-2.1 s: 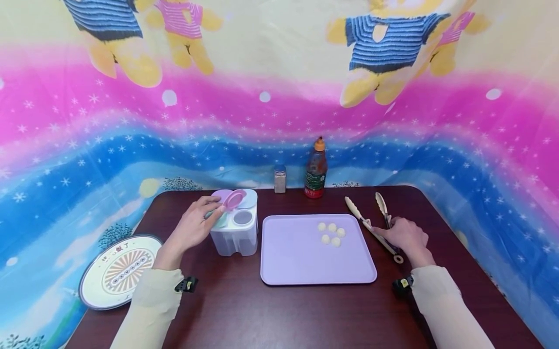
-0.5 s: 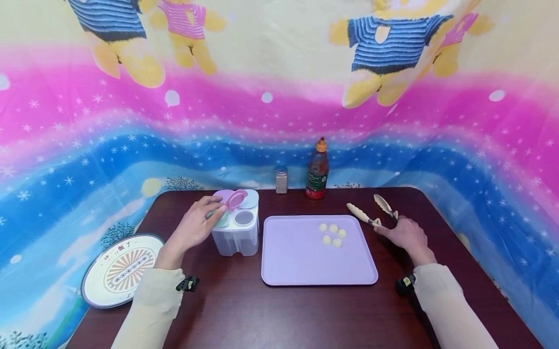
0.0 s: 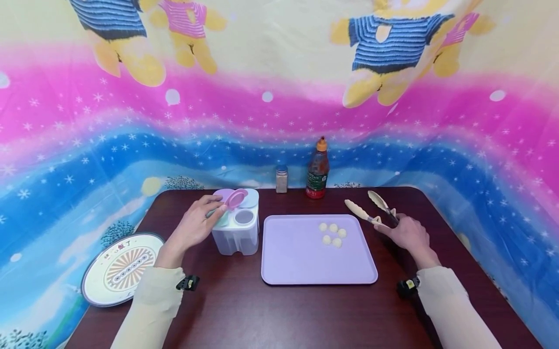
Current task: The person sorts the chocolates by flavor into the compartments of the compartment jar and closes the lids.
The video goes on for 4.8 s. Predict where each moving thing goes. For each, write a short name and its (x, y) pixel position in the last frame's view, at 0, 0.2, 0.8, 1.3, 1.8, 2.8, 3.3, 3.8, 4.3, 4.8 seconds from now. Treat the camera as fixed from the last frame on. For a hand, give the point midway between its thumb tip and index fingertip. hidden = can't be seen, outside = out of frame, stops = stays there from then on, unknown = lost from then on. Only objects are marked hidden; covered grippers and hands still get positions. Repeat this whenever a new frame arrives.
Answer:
cream-tipped metal tongs: (383, 216) (380, 215) (365, 217) (355, 228) (351, 230) (348, 231) (348, 230) (342, 225) (330, 219) (311, 213)
white chocolate ball: (323, 227) (323, 227) (323, 227) (323, 227) (323, 227) (323, 227) (322, 225) (308, 218) (292, 212) (274, 204)
right hand: (389, 223) (386, 220) (372, 221) (364, 231) (360, 235) (358, 234) (358, 234) (352, 230) (338, 223) (318, 219)

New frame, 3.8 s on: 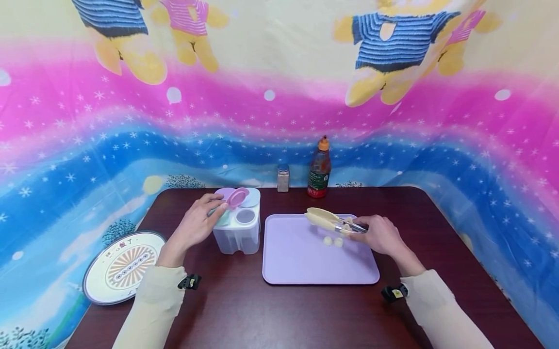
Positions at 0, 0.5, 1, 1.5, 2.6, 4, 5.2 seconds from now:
cream-tipped metal tongs: (344, 225) (332, 218) (313, 213) (293, 214) (282, 218) (343, 221) (361, 232)
white chocolate ball: (310, 218) (294, 211) (276, 203) (253, 203) (250, 246) stops
right hand: (353, 230) (340, 223) (320, 219) (299, 220) (289, 224) (350, 226) (371, 238)

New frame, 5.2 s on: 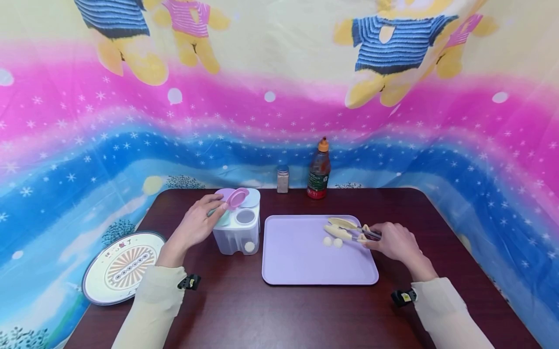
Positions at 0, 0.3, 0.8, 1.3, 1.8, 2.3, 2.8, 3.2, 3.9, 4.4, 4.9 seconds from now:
cream-tipped metal tongs: (361, 233) (361, 233) (359, 231) (350, 227) (334, 222) (315, 217) (295, 216) (284, 216) (286, 217) (314, 217) (335, 220)
white chocolate ball: (334, 226) (334, 227) (331, 223) (314, 218) (297, 212) (278, 206) (257, 205) (246, 208) (247, 242) stops
right hand: (370, 239) (370, 239) (367, 237) (358, 233) (341, 228) (321, 223) (300, 221) (289, 223) (292, 223) (319, 222) (341, 224)

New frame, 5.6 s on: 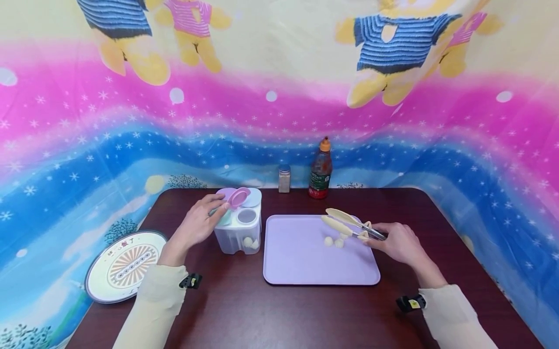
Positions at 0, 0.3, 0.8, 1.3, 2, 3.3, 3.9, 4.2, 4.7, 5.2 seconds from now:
cream-tipped metal tongs: (363, 231) (370, 235) (373, 241) (372, 242) (365, 236) (312, 220) (290, 217) (285, 216) (283, 218) (304, 219)
white chocolate ball: hidden hidden (343, 231) (343, 231) (335, 224) (275, 209) (250, 207) (246, 206) (252, 246) (252, 246)
right hand: (370, 235) (378, 240) (380, 246) (380, 248) (372, 242) (317, 226) (294, 223) (289, 222) (289, 223) (310, 225)

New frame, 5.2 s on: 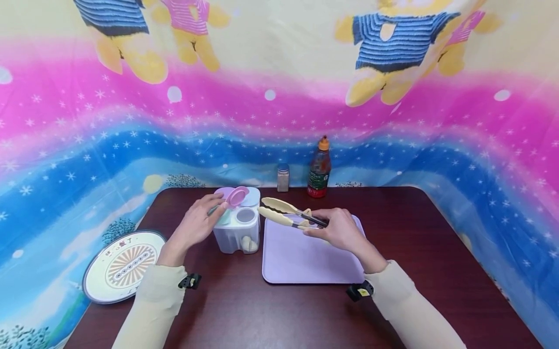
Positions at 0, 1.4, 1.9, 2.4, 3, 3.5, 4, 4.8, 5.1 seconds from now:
cream-tipped metal tongs: (303, 218) (353, 243) (356, 244) (356, 245) (356, 245) (347, 236) (330, 227) (300, 219) (288, 217)
white chocolate ball: (327, 240) (327, 240) (327, 240) (327, 239) (327, 239) hidden hidden (263, 207) (250, 204)
right hand: (309, 224) (360, 247) (364, 249) (365, 249) (364, 249) (355, 240) (335, 232) (305, 224) (293, 222)

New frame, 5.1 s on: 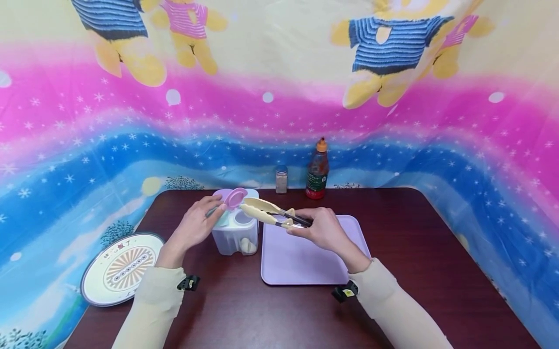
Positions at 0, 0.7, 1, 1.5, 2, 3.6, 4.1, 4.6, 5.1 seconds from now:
cream-tipped metal tongs: (286, 218) (282, 220) (295, 220) (324, 225) (347, 233) (370, 252) (364, 247) (358, 244) (347, 252)
white chocolate ball: (248, 206) (248, 238) stops
white chocolate ball: (336, 245) (336, 245) (336, 245) (336, 245) (336, 245) (337, 243) (329, 237) (308, 246) hidden
right hand: (292, 223) (288, 226) (299, 225) (329, 230) (353, 238) (377, 256) (370, 251) (364, 249) (354, 257)

